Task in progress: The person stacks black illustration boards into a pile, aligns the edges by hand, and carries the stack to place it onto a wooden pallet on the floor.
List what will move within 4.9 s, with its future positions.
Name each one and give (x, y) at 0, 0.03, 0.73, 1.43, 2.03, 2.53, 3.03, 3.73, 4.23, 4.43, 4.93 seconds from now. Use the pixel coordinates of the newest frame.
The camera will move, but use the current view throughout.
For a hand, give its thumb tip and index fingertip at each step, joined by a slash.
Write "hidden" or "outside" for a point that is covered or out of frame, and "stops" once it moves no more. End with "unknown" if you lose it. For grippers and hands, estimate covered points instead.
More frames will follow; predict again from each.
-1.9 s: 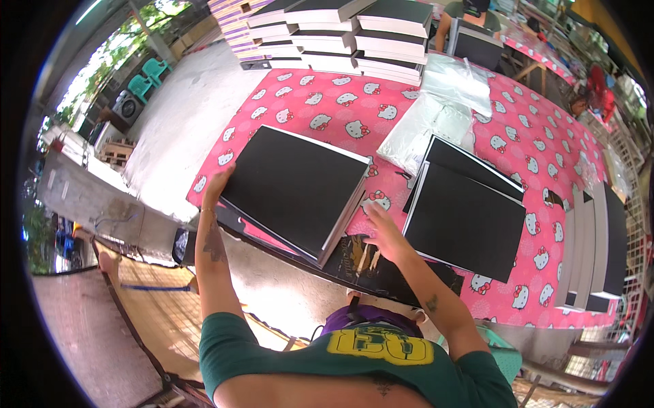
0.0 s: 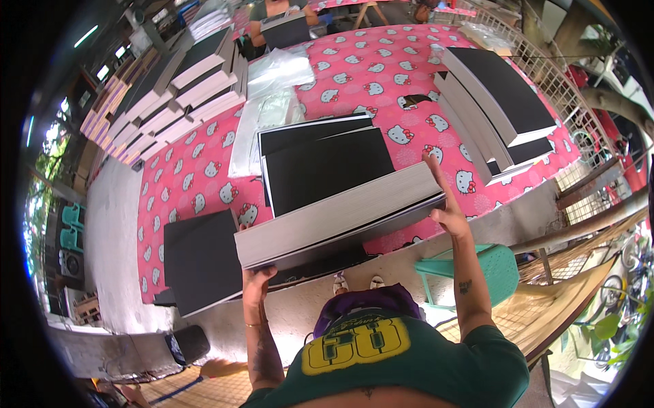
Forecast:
thick stack of black illustration boards: (340, 216) (340, 217) (351, 215) (373, 202) stops
left hand: (274, 270)/(246, 233) (274, 269)/(245, 233) (316, 261)/(257, 198) (342, 251)/(314, 194) unknown
right hand: (422, 214)/(429, 160) (421, 215)/(427, 160) (404, 222)/(411, 171) (423, 211)/(436, 193) (424, 211)/(433, 195) (430, 213)/(437, 196) (432, 210)/(432, 189) (427, 203)/(431, 184) (427, 204)/(429, 189) (428, 203)/(432, 193) (428, 203)/(428, 175)

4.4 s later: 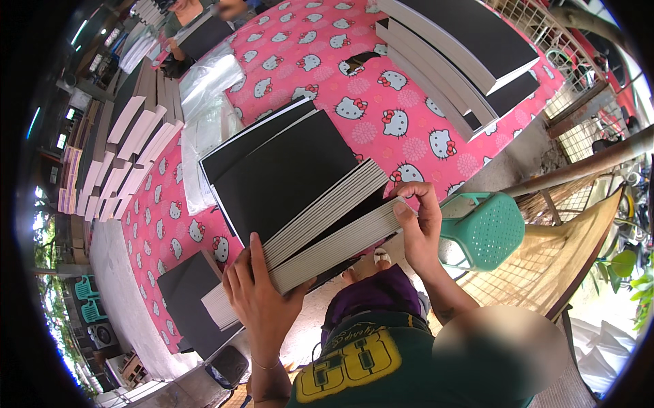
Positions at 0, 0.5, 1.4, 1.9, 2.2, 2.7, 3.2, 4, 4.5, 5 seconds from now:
thick stack of black illustration boards: (316, 235) (316, 235) (315, 236) (315, 236) (317, 238) (306, 244) (340, 146) (480, 11) (480, 26) (472, 23)
thick stack of black illustration boards: (190, 303) (190, 303) (190, 303) (190, 303) (190, 303) (190, 303) (190, 303) (190, 303) (190, 303) (205, 305)
right hand: (396, 205)/(398, 191) (395, 207)/(387, 170) (397, 210)/(379, 163) (397, 210)/(380, 164) (395, 208)/(382, 171) (393, 200)/(369, 165) (442, 59)/(437, 23) (550, 47)/(538, 51) (554, 71)/(535, 75) (257, 252)/(259, 243)

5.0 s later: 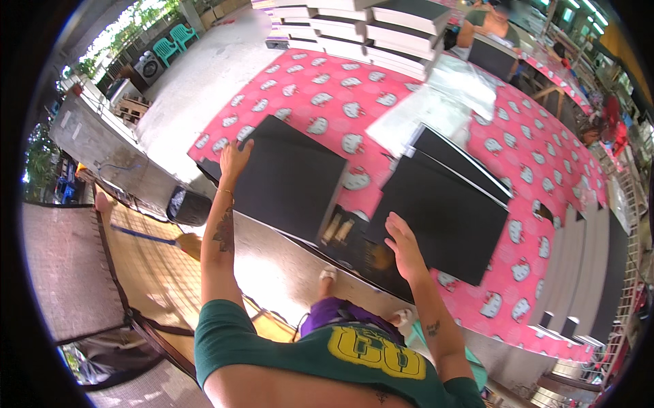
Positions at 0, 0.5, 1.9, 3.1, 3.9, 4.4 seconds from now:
thick stack of black illustration boards: (286, 180) (284, 175) (415, 266) (453, 283) stops
left hand: (261, 141)/(244, 139) (257, 149)/(247, 151) (325, 235)/(326, 193) (407, 285)/(426, 244) (408, 288)/(434, 241) (405, 287)/(433, 241)
right hand: (398, 224)/(394, 217) (338, 185)/(344, 181) (457, 311)/(507, 268) (469, 317)/(484, 312) (470, 325)/(484, 316) (471, 324)/(490, 308)

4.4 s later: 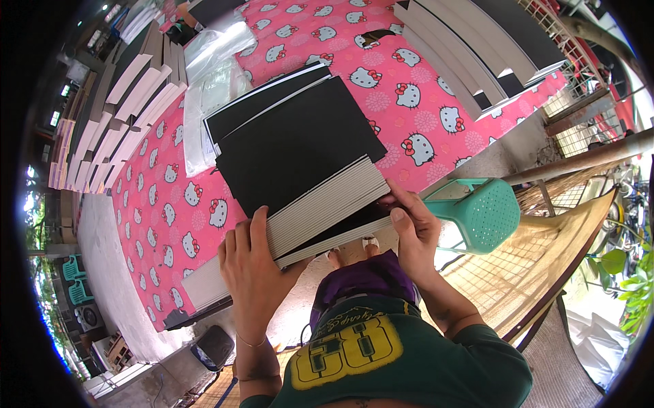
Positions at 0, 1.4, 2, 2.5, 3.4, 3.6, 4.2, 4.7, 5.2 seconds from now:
thick stack of black illustration boards: (309, 223) (303, 228) (302, 228) (303, 226) hidden hidden outside outside outside
left hand: (304, 256)/(263, 209) (306, 258)/(262, 210) (306, 258)/(263, 210) (306, 256)/(267, 223) unknown
right hand: (392, 212)/(389, 179) (390, 201)/(390, 183) (387, 204)/(380, 167) (384, 189)/(378, 173) (591, 115)/(546, 65) (537, 20)/(499, 9) (542, 16)/(538, 28) (571, 63)/(557, 55) (331, 83)/(339, 83)

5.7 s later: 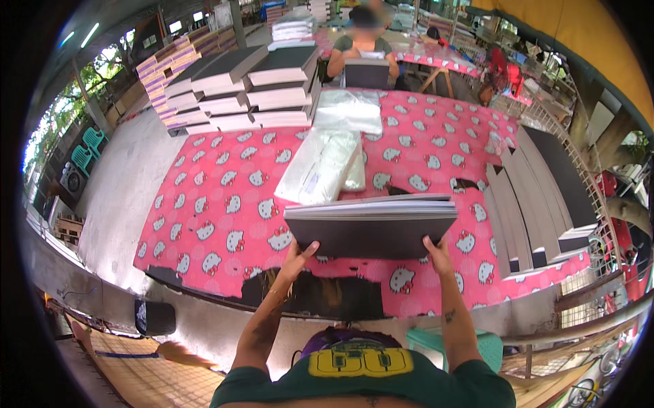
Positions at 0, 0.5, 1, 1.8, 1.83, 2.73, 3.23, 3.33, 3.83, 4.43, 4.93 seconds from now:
thin loose stack of black illustration boards: (370, 226) (351, 244) (250, 230) (258, 197) (255, 196) (252, 184) (252, 184) (252, 184) hidden hidden hidden
left hand: (313, 239)/(305, 225) (297, 267)/(289, 254) (185, 268)/(189, 230) (157, 267)/(161, 263) (156, 268)/(159, 264) (120, 239)/(119, 234) (115, 205)/(115, 204) (114, 198)/(114, 198) (118, 169)/(118, 168) (115, 142)/(115, 142) (128, 121)/(130, 119)
right hand: (425, 233)/(433, 219) (405, 237)/(416, 219) (320, 203)/(320, 207) (274, 189)/(284, 194) (278, 186)/(288, 191) (100, 236)/(97, 233) (93, 212)/(90, 211) (93, 206)/(90, 205) (99, 171)/(97, 172) (105, 143)/(104, 143) (119, 122)/(118, 122)

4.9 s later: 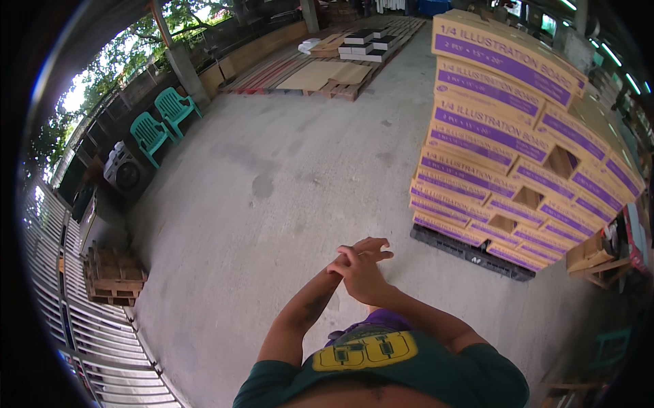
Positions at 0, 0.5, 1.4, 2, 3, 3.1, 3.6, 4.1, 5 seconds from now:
left hand: (384, 264)/(390, 252) (304, 167)/(304, 174) (338, 101)/(336, 105) (367, 61)/(365, 65) (364, 44)/(363, 49) (366, 41)/(365, 46) (365, 43)/(364, 48) (350, 50)/(350, 54) (355, 56)/(357, 57)
right hand: (343, 275)/(333, 270) (336, 128)/(340, 126) (397, 81)/(398, 84) (413, 84)/(413, 88) (405, 48)/(405, 50) (406, 47)/(406, 49) (384, 42)/(384, 45) (379, 48)/(379, 51) (383, 53)/(382, 54)

